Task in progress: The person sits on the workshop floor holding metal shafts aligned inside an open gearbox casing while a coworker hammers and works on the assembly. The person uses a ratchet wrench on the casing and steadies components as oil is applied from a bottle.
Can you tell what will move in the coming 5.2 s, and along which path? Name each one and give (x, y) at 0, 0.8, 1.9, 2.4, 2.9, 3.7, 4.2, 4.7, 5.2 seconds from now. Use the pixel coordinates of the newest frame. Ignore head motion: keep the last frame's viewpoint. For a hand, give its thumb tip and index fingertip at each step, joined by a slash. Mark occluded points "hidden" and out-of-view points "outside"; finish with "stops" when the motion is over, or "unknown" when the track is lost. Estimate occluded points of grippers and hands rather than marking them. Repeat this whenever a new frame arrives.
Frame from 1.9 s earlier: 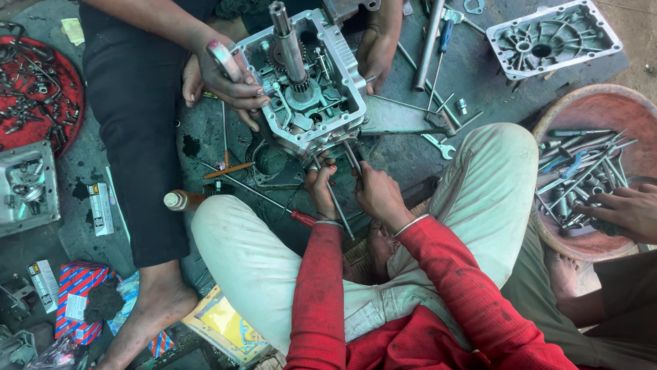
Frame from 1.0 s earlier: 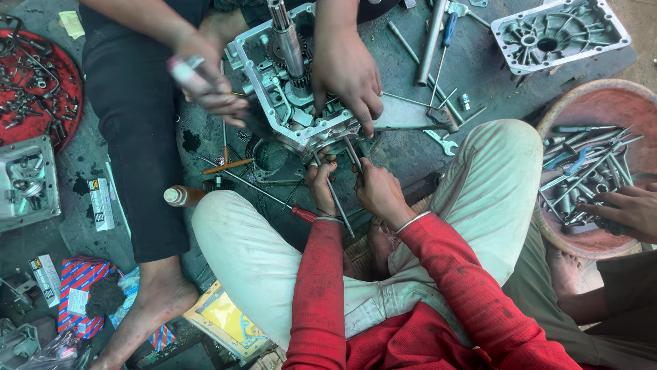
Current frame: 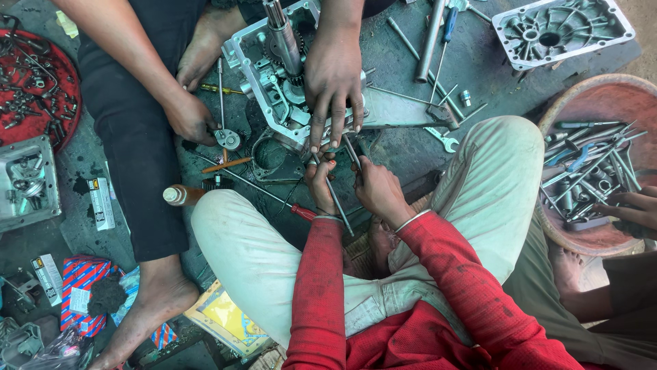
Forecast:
open gearbox casing with long studs: (289, 78) (290, 80) (313, 78) (290, 78) (289, 79) (295, 75) (303, 76) (304, 77) (311, 77)
right hand: (359, 176)/(361, 168) (360, 176)/(360, 167) (360, 176)/(360, 169) (359, 177)/(359, 169) (358, 175)/(358, 168) (356, 175)/(364, 166) (367, 187)/(371, 173) (369, 187)/(372, 174) (425, 213)/(433, 198)

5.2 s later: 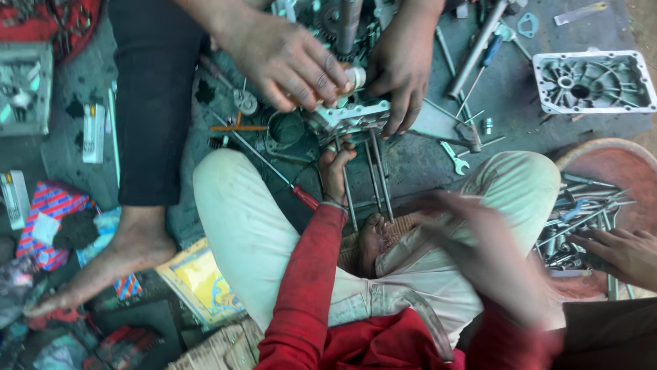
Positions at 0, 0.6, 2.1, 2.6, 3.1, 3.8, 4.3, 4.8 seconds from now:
open gearbox casing with long studs: (347, 64) (350, 92) (338, 80) (342, 100) (355, 116) (350, 84) (349, 79) (346, 78)
right hand: (433, 226)/(443, 213) (607, 238)/(595, 220) (642, 197)/(629, 181) (615, 171)/(603, 157) (639, 172)/(626, 157) (402, 177)/(406, 165) (373, 195)/(389, 182) (375, 195)/(385, 183)

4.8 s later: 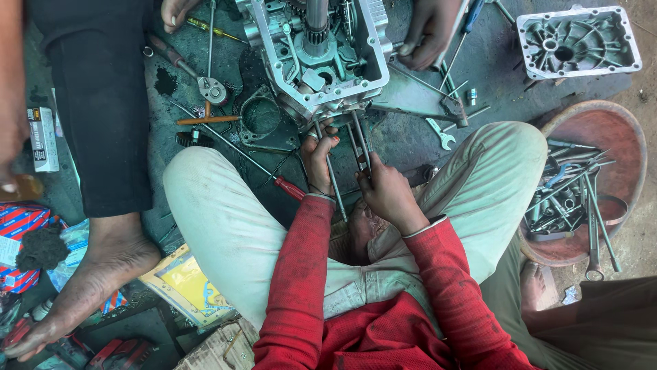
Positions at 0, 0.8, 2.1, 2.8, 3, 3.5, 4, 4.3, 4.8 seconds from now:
left hand: (332, 136)/(333, 117) (333, 133)/(334, 116) (334, 134)/(338, 130) stops

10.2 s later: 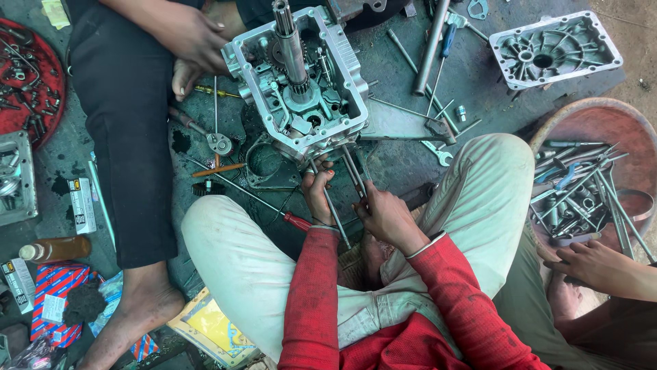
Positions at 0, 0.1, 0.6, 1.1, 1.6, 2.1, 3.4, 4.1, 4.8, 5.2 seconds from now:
left hand: (327, 170)/(327, 153) (327, 170)/(327, 153) (325, 168)/(325, 151) (322, 166)/(322, 147) (323, 165)/(324, 147) (326, 163)/(326, 147) (328, 162)/(328, 146) (327, 169)/(327, 153) (325, 182)/(325, 167) (328, 188)/(327, 170)

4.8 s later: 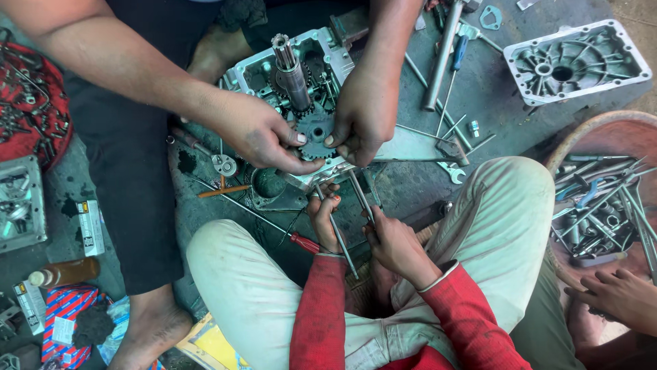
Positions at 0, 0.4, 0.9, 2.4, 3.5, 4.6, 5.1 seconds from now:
open gearbox casing with long studs: (303, 111) (304, 112) (310, 111) (316, 109) (319, 111) stops
left hand: (333, 197)/(333, 181) (336, 204)/(335, 185) (336, 197)/(336, 181) (339, 191)/(337, 170) stops
right hand: (366, 230)/(371, 215) (369, 231)/(375, 219) (370, 227)/(371, 212) (374, 222)/(371, 209) stops

